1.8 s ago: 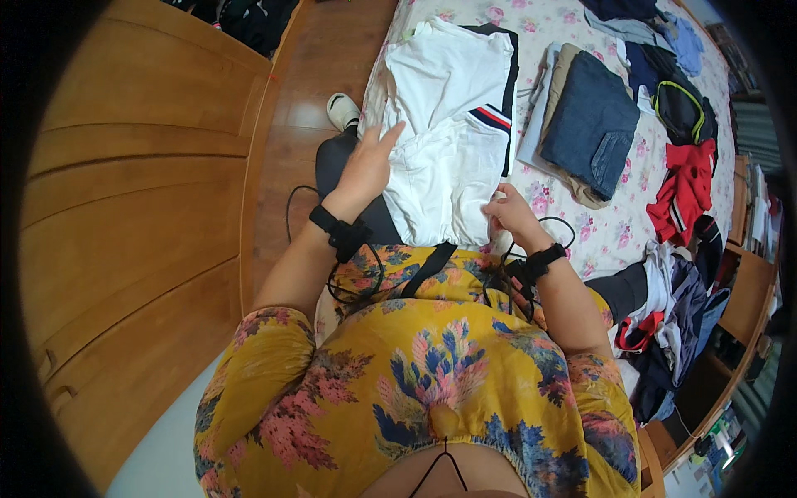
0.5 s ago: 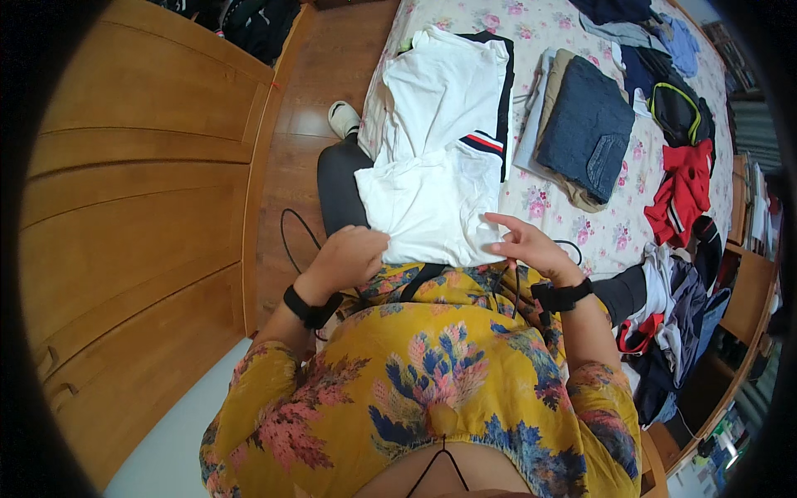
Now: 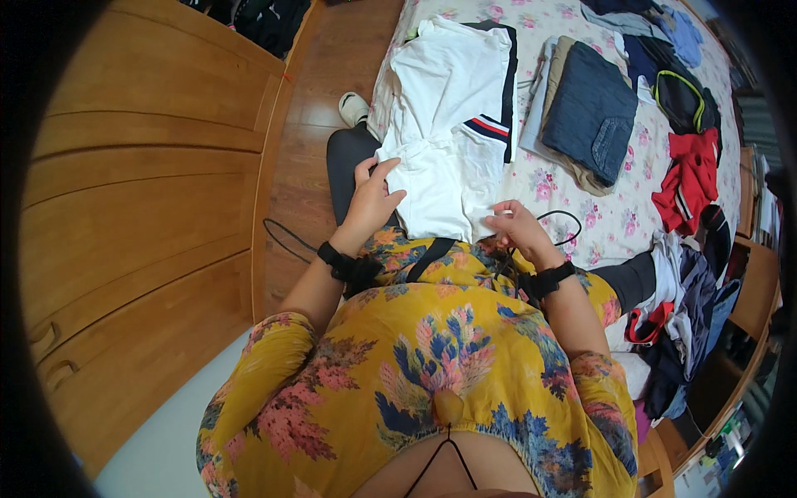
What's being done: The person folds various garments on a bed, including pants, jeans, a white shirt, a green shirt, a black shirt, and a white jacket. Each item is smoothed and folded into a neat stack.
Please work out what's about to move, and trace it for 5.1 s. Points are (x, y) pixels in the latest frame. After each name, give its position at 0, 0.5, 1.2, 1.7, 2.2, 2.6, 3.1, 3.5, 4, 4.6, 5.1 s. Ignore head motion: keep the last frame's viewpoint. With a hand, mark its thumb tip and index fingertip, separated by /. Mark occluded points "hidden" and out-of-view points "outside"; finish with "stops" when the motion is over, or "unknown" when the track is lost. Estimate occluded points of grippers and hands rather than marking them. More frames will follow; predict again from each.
white T-shirt with striped cuffs: (448, 131) (446, 129) (449, 138) (447, 142) (448, 144) (447, 141) (448, 129) (448, 88) (446, 91) (446, 109) (450, 96)
left hand: (405, 196)/(397, 161) (409, 204)/(410, 180) (381, 235)/(390, 202) (399, 156)/(389, 149) (386, 139)/(385, 141) (401, 150)/(408, 123) (405, 219)/(414, 212) (427, 89)/(407, 63) (408, 98)/(386, 91) (444, 88)/(439, 58) (425, 108)/(395, 85)
right hand: (488, 215)/(494, 215) (481, 222)/(490, 224) (507, 240)/(508, 206) (498, 265)/(486, 243) (503, 263)/(491, 243) (506, 262)/(493, 244) (521, 221)/(501, 197) (466, 84)/(490, 60) (489, 94)/(499, 103) (443, 72)/(453, 51) (489, 118)/(507, 100)

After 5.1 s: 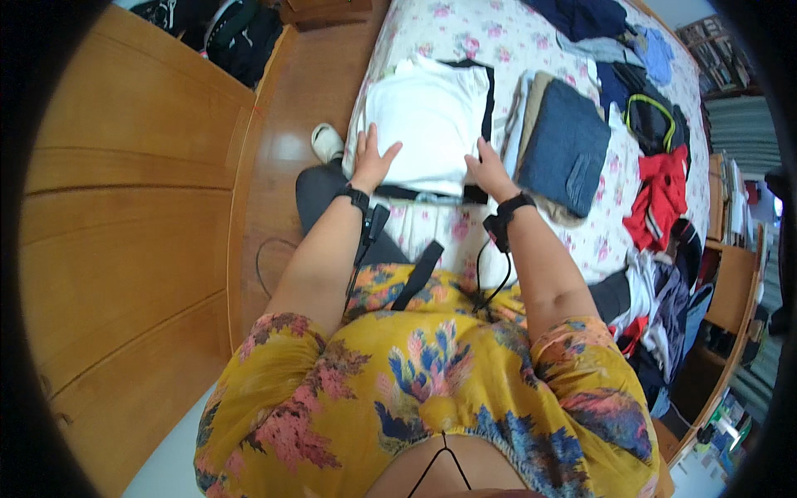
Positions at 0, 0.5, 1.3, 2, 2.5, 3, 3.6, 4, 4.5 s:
white T-shirt with striped cuffs: (423, 131) (421, 109) (415, 115) (416, 118) (412, 143) (428, 45) (456, 31) stops
navy and white polo shirt: (614, 87) (614, 87) (614, 87) (614, 87) (614, 87) (614, 87) (614, 87) (617, 88) (665, 186)
left hand: (400, 147)/(370, 123) (396, 152)/(365, 132) (377, 138)/(371, 136) (399, 148)/(393, 135) (385, 146)/(381, 147) (416, 19)/(406, 13) (443, 151)/(436, 118) (442, 152)/(436, 120) (455, 147)/(444, 118)
right hand: (464, 156)/(481, 136) (513, 213)/(511, 208) (469, 184)/(459, 184) (477, 143)/(469, 135) (476, 156)/(468, 157) (514, 59)/(508, 52) (608, 127)/(605, 127) (611, 117)/(616, 120) (593, 250)/(594, 233)

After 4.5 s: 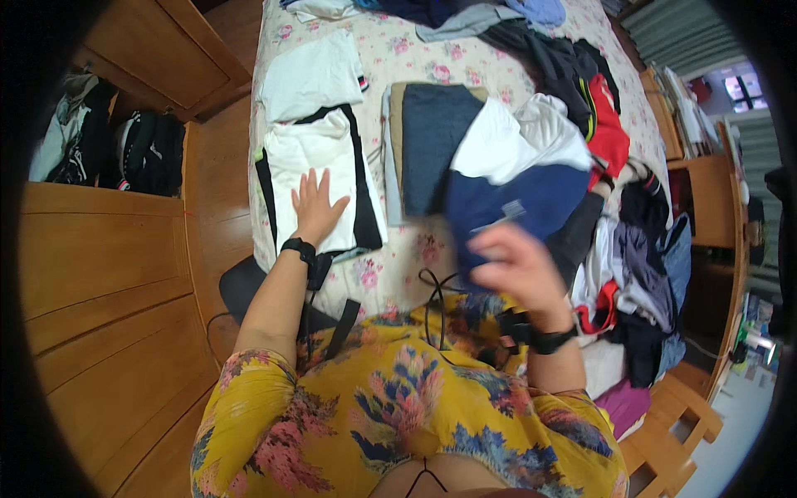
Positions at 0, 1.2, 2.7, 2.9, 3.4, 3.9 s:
navy and white polo shirt: (517, 181) (401, 267) (487, 299) (480, 287) (353, 166) (344, 208)
left hand: (346, 197)/(326, 173) (324, 288)/(311, 255) (471, 245)/(471, 238) (377, 172)/(386, 174) (70, 116)/(77, 112) unknown
right hand: (476, 275)/(477, 252) (494, 261)/(486, 252) (577, 310)/(558, 294) (608, 275)/(591, 256) (677, 174)/(657, 120) (751, 185)/(745, 143)

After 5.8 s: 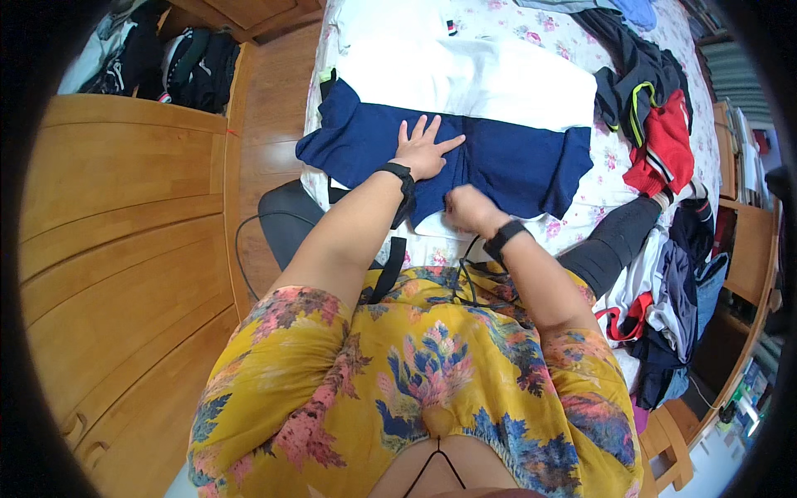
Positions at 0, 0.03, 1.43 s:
left hand: (442, 158)/(462, 139) (442, 159)/(461, 139) (286, 102)/(290, 76)
right hand: (451, 215)/(452, 214) (452, 217)/(453, 215) (643, 153)/(623, 141)

